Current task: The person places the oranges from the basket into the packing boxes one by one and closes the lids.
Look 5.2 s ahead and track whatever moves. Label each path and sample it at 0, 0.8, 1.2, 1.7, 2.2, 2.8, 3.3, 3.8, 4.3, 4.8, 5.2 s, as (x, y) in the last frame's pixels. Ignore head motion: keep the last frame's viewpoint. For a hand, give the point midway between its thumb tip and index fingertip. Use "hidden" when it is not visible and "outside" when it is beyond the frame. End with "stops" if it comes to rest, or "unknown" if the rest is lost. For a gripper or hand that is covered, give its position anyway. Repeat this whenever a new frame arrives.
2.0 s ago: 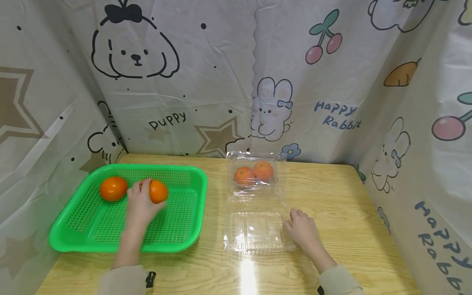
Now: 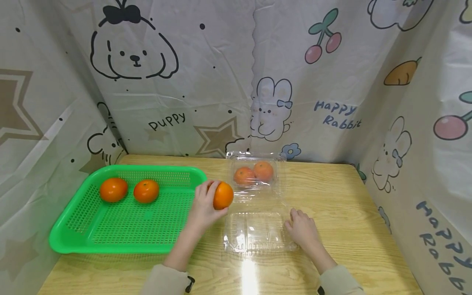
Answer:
orange: (222, 196) (245, 203) (255, 208) (264, 214) (268, 217) (271, 218) stops
left hand: (219, 194) (243, 202) (252, 207) (261, 213) (265, 216) (268, 216) (271, 215) (273, 216) (273, 216) (269, 214) (261, 208)

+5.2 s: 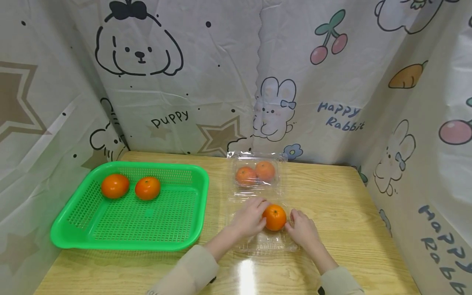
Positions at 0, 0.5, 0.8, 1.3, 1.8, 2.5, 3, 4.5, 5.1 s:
left hand: (262, 208) (247, 201) (232, 196) (209, 190) (187, 185) (160, 179) (153, 177) (154, 184) (156, 182)

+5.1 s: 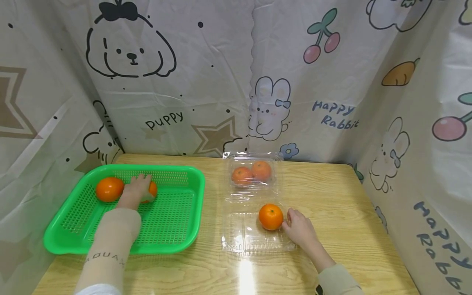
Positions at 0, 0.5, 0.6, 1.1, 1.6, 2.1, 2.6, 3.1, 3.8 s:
orange: (147, 189) (155, 187) (157, 186) (165, 182) (170, 179) (183, 175) (200, 178) (216, 187) (235, 206)
left hand: (151, 185) (160, 182) (162, 181) (170, 178) (175, 175) (186, 174) (202, 177) (217, 186) (235, 204)

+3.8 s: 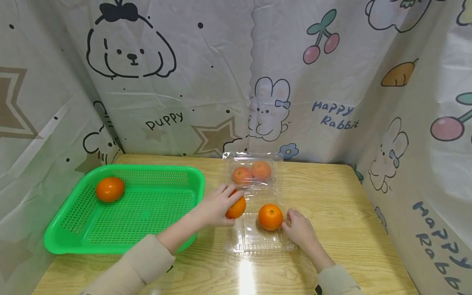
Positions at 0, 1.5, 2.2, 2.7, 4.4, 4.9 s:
orange: (235, 206) (253, 232) (256, 234) stops
left hand: (235, 205) (253, 231) (255, 233) (256, 235) (257, 229) (258, 228)

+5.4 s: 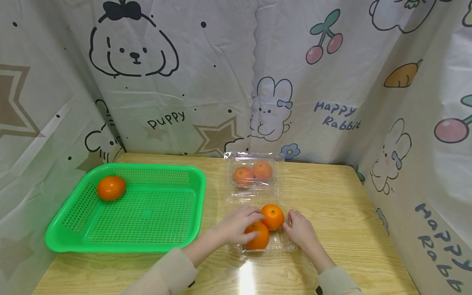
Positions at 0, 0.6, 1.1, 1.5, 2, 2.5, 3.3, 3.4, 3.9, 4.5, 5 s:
left hand: (255, 222) (233, 207) (206, 197) (183, 193) (156, 191) (134, 192) (124, 190) (123, 189) (123, 185) stops

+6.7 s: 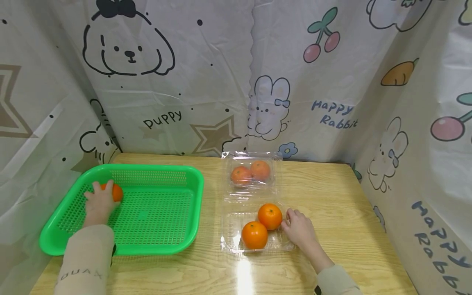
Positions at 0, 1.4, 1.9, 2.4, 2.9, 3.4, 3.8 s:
orange: (111, 194) (113, 194) (124, 187) (138, 183) (154, 179) (170, 176) (183, 177)
left hand: (117, 190) (120, 188) (129, 183) (142, 179) (159, 175) (173, 174) (185, 175)

